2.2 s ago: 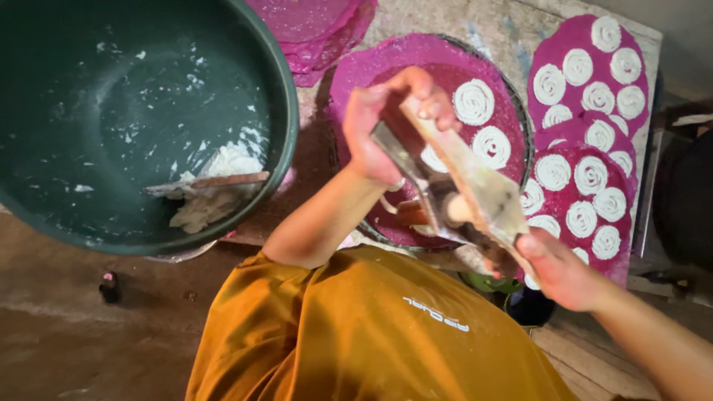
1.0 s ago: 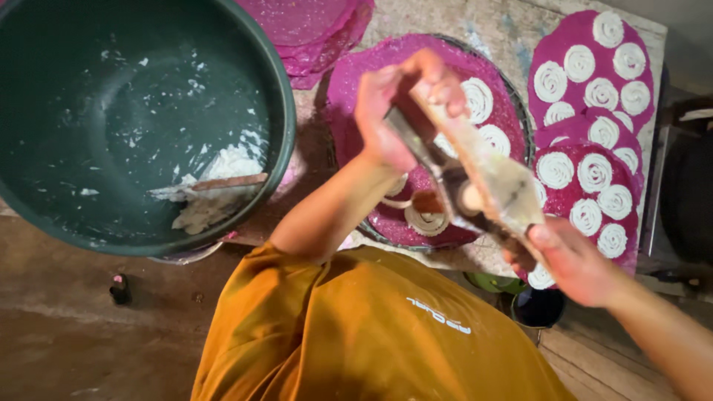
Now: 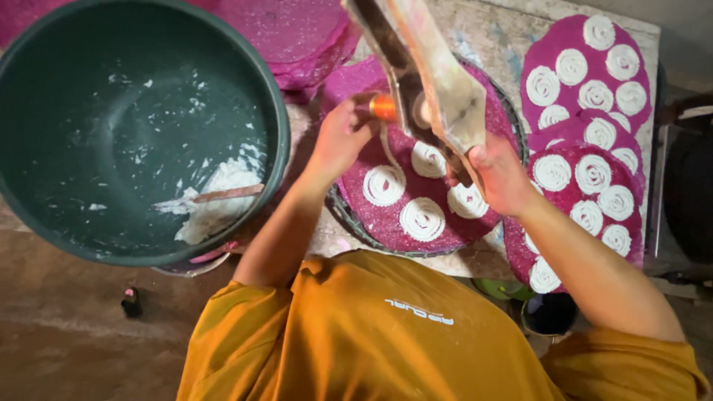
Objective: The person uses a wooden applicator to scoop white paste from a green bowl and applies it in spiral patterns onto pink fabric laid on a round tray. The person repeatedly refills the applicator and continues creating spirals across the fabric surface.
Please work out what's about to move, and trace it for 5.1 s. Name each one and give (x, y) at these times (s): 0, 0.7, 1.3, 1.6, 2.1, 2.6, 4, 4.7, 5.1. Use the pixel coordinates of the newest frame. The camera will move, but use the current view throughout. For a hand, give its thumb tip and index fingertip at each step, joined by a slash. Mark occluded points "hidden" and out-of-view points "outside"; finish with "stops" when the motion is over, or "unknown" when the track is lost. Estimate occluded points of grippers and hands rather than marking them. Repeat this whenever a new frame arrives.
wooden dough press with orange nozzle: (435, 98) (517, 161) (525, 190) (532, 193) (535, 189) (440, 163) (422, 132) (437, 115) (410, 112)
left hand: (376, 122)/(377, 93) (360, 218)/(364, 212) (385, 222)/(390, 214) (389, 220)/(389, 219) (400, 221)/(397, 207) (349, 63)/(404, 68) (319, 48)/(352, 66) (344, 31)/(372, 48) (312, 24)/(355, 38)
right hand: (479, 150)/(449, 147) (537, 221)/(483, 196) (544, 251)/(487, 221) (547, 253)/(492, 223) (547, 250)/(494, 221) (484, 182)/(460, 208) (470, 152)/(463, 179) (478, 137)/(476, 170) (454, 142)/(449, 164)

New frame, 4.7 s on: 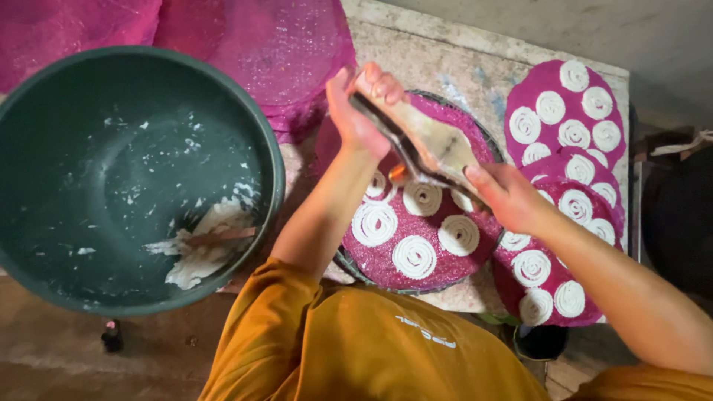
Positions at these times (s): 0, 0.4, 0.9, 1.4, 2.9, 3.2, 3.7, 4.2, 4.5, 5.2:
wooden dough press with orange nozzle: (429, 147) (403, 145) (469, 118) (515, 152) (384, 144) (427, 131) (424, 143) (402, 148) (425, 121) (427, 160)
left hand: (340, 69)/(366, 85) (309, 63)/(350, 76) (359, 189)/(382, 163) (238, 183)/(243, 160) (291, 71)/(319, 89) (331, 58)/(358, 76) (336, 70)/(360, 86) (316, 69)/(337, 88) (346, 44)/(367, 60) (342, 75)/(368, 97)
right hand: (469, 169)/(468, 199) (446, 173)/(442, 193) (490, 157)/(470, 175) (547, 191)/(498, 198) (426, 161)/(432, 174) (467, 150)/(467, 154) (468, 160)/(465, 175) (444, 165)/(441, 188) (461, 141)/(461, 155) (469, 178)/(472, 206)

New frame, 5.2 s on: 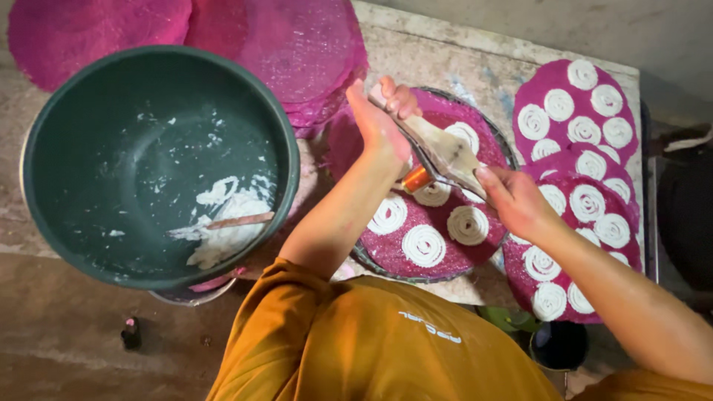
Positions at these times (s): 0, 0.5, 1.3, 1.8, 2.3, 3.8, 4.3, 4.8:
wooden dough press with orange nozzle: (440, 154) (444, 162) (525, 185) (571, 211) (575, 209) (296, 375) (11, 325) outside
thin wooden spatula: (225, 224) (225, 224) (225, 224) (225, 224) (225, 224) (225, 224) (204, 234) (184, 243)
left hand: (360, 76)/(384, 94) (390, 170)/(394, 149) (394, 167)/(399, 122) (407, 158)/(412, 155) (402, 148)/(390, 135) (296, 374)/(319, 350) (136, 361)/(146, 325) (69, 289)/(11, 265)
right hand: (481, 171)/(484, 199) (482, 186)/(480, 211) (539, 227)/(504, 234) (576, 256)/(531, 251) (577, 256)/(535, 250) (370, 386)/(349, 323) (105, 268)/(99, 261) (208, 247)/(196, 219)

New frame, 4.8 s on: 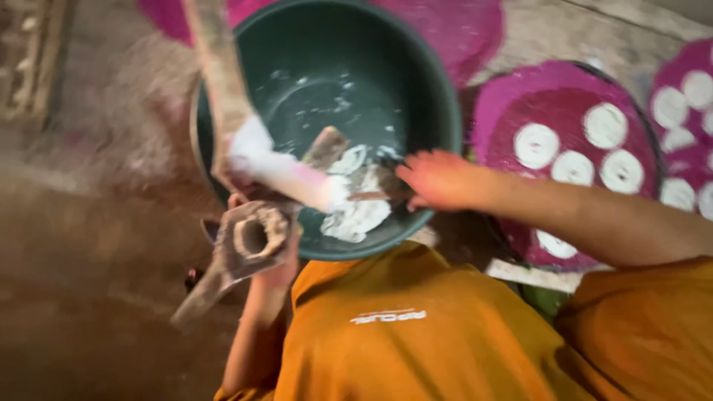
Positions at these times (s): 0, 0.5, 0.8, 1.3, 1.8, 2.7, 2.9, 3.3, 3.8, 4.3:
wooden dough press with orange nozzle: (258, 195) (263, 204) (265, 200) (260, 196) (226, 168) (139, 152) (177, 142) (206, 129) (200, 130) (263, 160)
thin wooden spatula: (370, 196) (395, 129) (383, 161) (370, 162) (326, 146) (316, 140) (293, 96) (302, 123) (309, 133) (366, 126)
left hand: (317, 217)/(285, 187) (307, 206)/(261, 182) (305, 206)/(263, 177) (272, 210)/(227, 169) (264, 186)/(240, 151) (196, 163)/(149, 140) (208, 156)/(159, 133) (226, 141)/(184, 121) (228, 145)/(179, 123) (282, 177)/(256, 137)
right hand: (410, 201)/(399, 173) (429, 140)/(416, 135) (395, 169)/(386, 171) (395, 178)/(376, 172) (396, 189)/(345, 166) (347, 184)/(324, 166) (334, 157)/(304, 129) (326, 182)/(297, 156) (326, 178)/(302, 153) (320, 182)/(305, 168)

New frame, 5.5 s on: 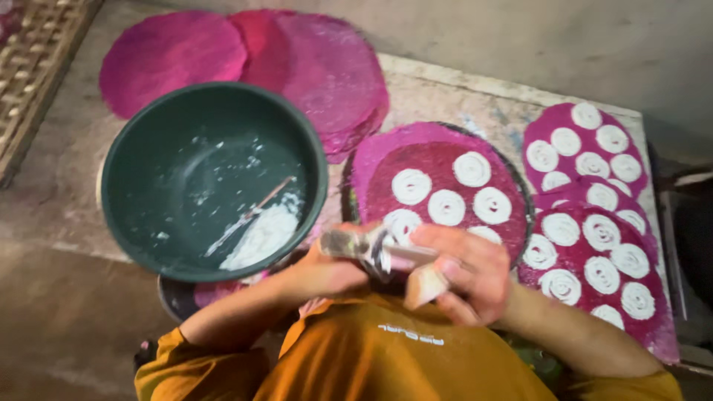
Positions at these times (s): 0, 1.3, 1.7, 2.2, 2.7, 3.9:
wooden dough press with orange nozzle: (392, 256) (541, 215) (514, 211) (486, 210) (464, 205) (477, 187)
round tray lined with pink mesh: (439, 200) (434, 205) (457, 208) (463, 202) stops
left hand: (382, 269)/(395, 251) (384, 198)/(365, 183) (410, 246)/(375, 216) (421, 145)/(451, 139) (401, 143)/(411, 154) (406, 115)/(426, 128)
right hand: (439, 283)/(433, 258) (541, 264)/(513, 237) (545, 255)/(505, 241) (523, 233)/(501, 265) (499, 227)/(495, 251) (518, 211)/(505, 235)

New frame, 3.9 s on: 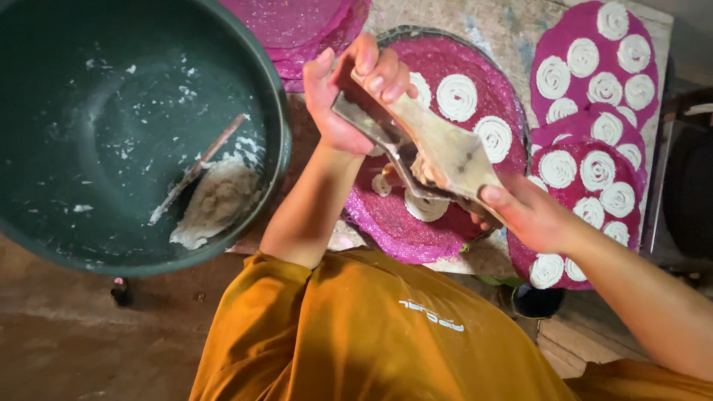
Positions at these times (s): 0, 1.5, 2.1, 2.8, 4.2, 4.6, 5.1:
wooden dough press with orange nozzle: (437, 158) (493, 169) (516, 185) (499, 191) (501, 183) (494, 174) (487, 166)
left hand: (324, 51)/(359, 71) (370, 204)/(367, 191) (368, 206)/(367, 198) (382, 214)/(382, 199) (358, 194)/(363, 189) (324, 188)/(333, 181) outside/(20, 279)
right hand: (490, 186)/(473, 205) (522, 223)/(478, 202) (536, 241)/(482, 210) (515, 244)/(465, 214) (514, 234)/(473, 202) (512, 227)/(473, 195) (498, 221)/(462, 188)

